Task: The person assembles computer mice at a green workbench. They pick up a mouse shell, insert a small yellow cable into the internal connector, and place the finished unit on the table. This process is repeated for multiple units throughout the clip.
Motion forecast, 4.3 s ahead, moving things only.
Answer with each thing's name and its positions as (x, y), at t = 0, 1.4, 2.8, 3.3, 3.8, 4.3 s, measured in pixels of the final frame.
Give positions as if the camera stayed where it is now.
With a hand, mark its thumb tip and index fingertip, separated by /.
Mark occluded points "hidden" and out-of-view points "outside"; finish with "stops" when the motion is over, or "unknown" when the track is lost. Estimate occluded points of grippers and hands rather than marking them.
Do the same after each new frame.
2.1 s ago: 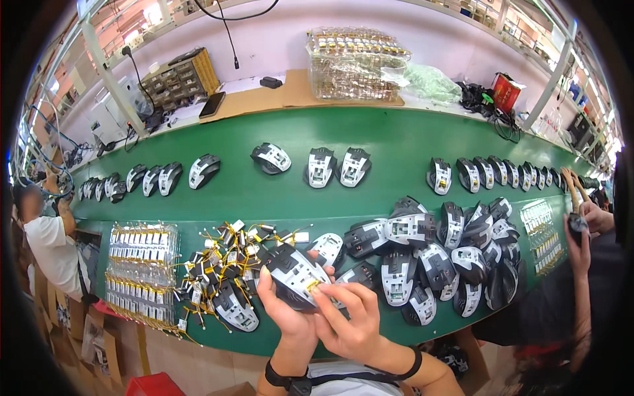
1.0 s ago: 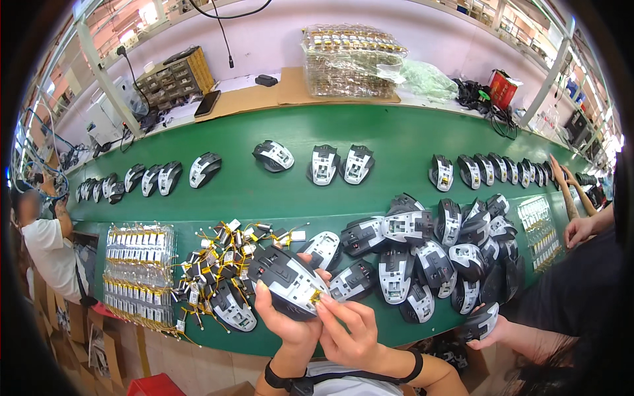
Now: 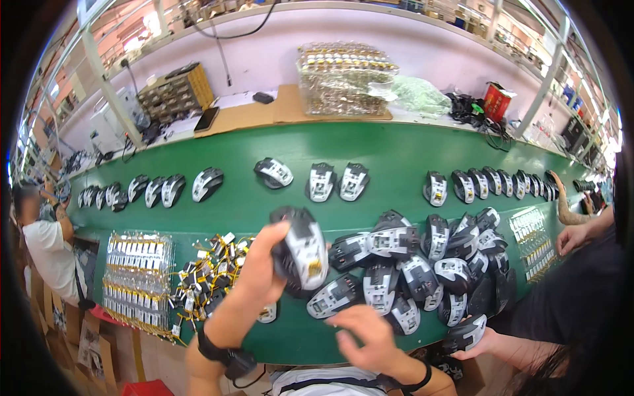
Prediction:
black and silver mouse shell: (300, 248) (384, 193) stops
black and silver mouse shell: (321, 182) (242, 188) (248, 319) (250, 322) (244, 319) (248, 299)
small battery with yellow cable: (314, 268) (389, 202) stops
small battery with yellow cable: hidden hidden (260, 264) (260, 264) (253, 263) (304, 289)
left hand: (285, 222)/(312, 221) (221, 163)/(251, 159) (229, 318)/(250, 305) (232, 318)/(248, 306) (224, 316)/(250, 304) (225, 293)/(254, 280)
right hand: (340, 335)/(332, 321) (318, 350)/(316, 343) (267, 255)/(281, 254) (271, 254)/(288, 251) (262, 259)/(260, 253) (295, 263)/(288, 260)

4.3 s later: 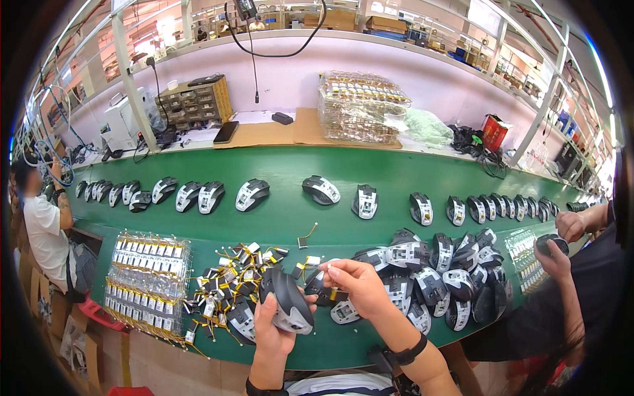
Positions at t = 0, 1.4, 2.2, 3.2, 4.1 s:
black and silver mouse shell: (287, 301) (319, 306) (321, 307) (322, 309) (316, 306)
small battery with yellow cable: (337, 294) hidden hidden (377, 314) (344, 320)
left hand: (263, 295)/(289, 284) (287, 292)/(319, 275) (288, 289)/(323, 280) (291, 294)/(324, 280) (289, 296)/(314, 281)
right hand: (332, 269)/(323, 267) (358, 328)/(350, 315) (354, 333)/(347, 323) (372, 320)/(372, 296) (346, 331)/(344, 313)

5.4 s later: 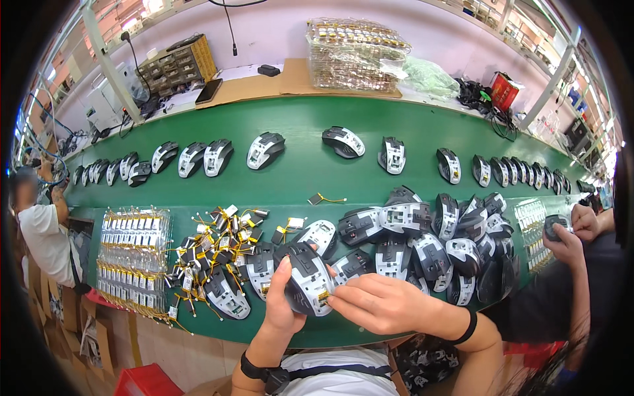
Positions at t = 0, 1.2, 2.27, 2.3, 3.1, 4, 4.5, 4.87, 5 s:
black and silver mouse shell: (306, 279) (312, 271) (366, 157) (368, 157) (404, 169) stops
black and silver mouse shell: (343, 142) (343, 142) (343, 142) (343, 142) (347, 133) (277, 295) (288, 303) (285, 293) (288, 290)
small battery with yellow cable: (325, 295) (329, 284) (375, 171) (378, 170) (408, 180) stops
small battery with yellow cable: (316, 199) (316, 199) (316, 199) (316, 199) hidden (352, 199) (357, 191) (340, 295) (329, 264)
left hand: (277, 258)/(315, 249) (270, 261)/(303, 242) (338, 142)/(338, 147) (344, 142)/(342, 147) (371, 142)/(345, 111) (240, 287)/(269, 261) (260, 297)/(280, 271) (248, 288)/(281, 270) (250, 285)/(286, 266)
right hand: (353, 311)/(341, 298) (333, 298)/(335, 290) (343, 299)/(341, 273) (341, 302)/(339, 279) (345, 323)/(342, 313) (376, 200)/(377, 199) (356, 189)/(354, 183) (346, 290)/(335, 281) (339, 287)/(333, 279)

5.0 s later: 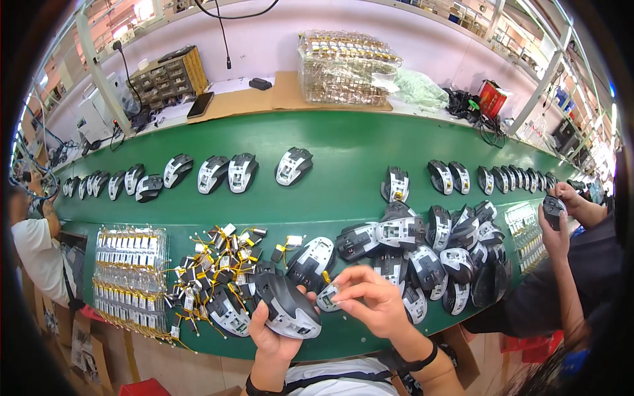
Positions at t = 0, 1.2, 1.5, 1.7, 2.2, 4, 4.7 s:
black and silver mouse shell: (287, 306) (298, 302) (306, 300) (307, 297) (308, 302) (296, 295) (297, 294)
left hand: (254, 305)/(287, 284) (266, 290)/(309, 280) (273, 287)/(312, 277) (277, 284)/(316, 274) (270, 289)/(315, 278) (270, 290)/(301, 269) (271, 289)/(303, 271)
right hand: (342, 303)/(335, 295) (344, 336)/(334, 323) (348, 334)/(340, 326) (344, 329)/(341, 324) (337, 334)/(332, 324) (324, 323)/(320, 323) (329, 322)/(324, 316)

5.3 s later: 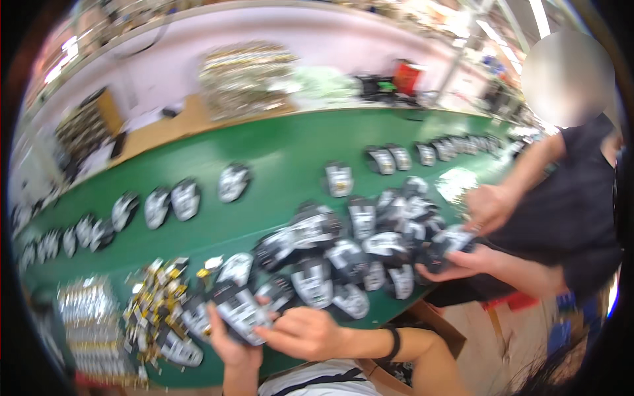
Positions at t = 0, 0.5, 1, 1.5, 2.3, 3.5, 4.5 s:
small battery with yellow cable: hidden hidden hidden (304, 301) (270, 321) (271, 325) (262, 319)
left hand: (205, 306)/(236, 286) (214, 303)/(253, 286) (210, 306)/(252, 292) (216, 298)/(259, 286) (210, 301)/(242, 282) (214, 303)/(252, 288) (204, 303)/(237, 280)
right hand: (275, 338)/(261, 328) (281, 334)/(271, 325) (279, 341)/(279, 337) (297, 312)/(289, 288) (275, 330)/(267, 310) (297, 328)/(283, 320) (282, 338)/(266, 325)

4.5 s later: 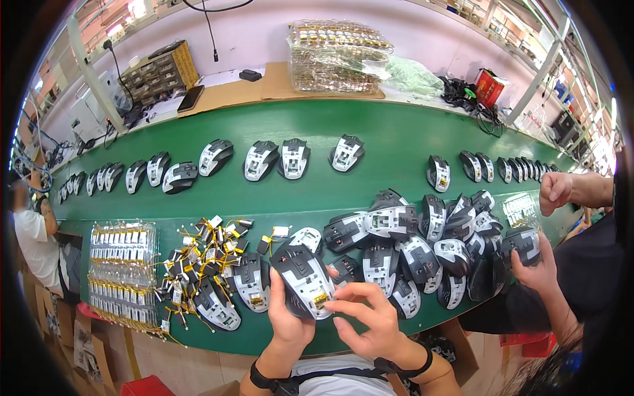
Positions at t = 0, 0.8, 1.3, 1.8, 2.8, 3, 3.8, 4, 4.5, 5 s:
black and silver mouse shell: (303, 280) (310, 266) (394, 171) (418, 176) stops
black and silver mouse shell: (347, 152) (347, 152) (347, 152) (351, 151) (239, 178) (172, 284) (237, 305) (251, 306) (263, 312) (270, 317)
small battery with yellow cable: (321, 298) (323, 282) (400, 187) (418, 185) stops
small battery with yellow cable: hidden hidden hidden hidden (272, 288) (272, 288) (285, 333) (296, 323) (305, 317) hidden
left hand: (264, 270)/(306, 253) (267, 242)/(314, 239) (396, 164)/(383, 157) (399, 159)/(379, 147) (220, 163)/(249, 151) (135, 283)/(179, 241) (245, 322)/(239, 282) (257, 325)/(251, 282) (280, 333)/(265, 283) (297, 333)/(267, 296)
right hand: (335, 322)/(327, 305) (342, 319)/(341, 300) (470, 271)/(441, 286) (384, 294)/(372, 273) (338, 331)/(335, 324) (319, 305)/(319, 299) (296, 315)/(290, 310) (302, 322)/(295, 317) (306, 319)/(308, 316) (306, 317)/(314, 315)

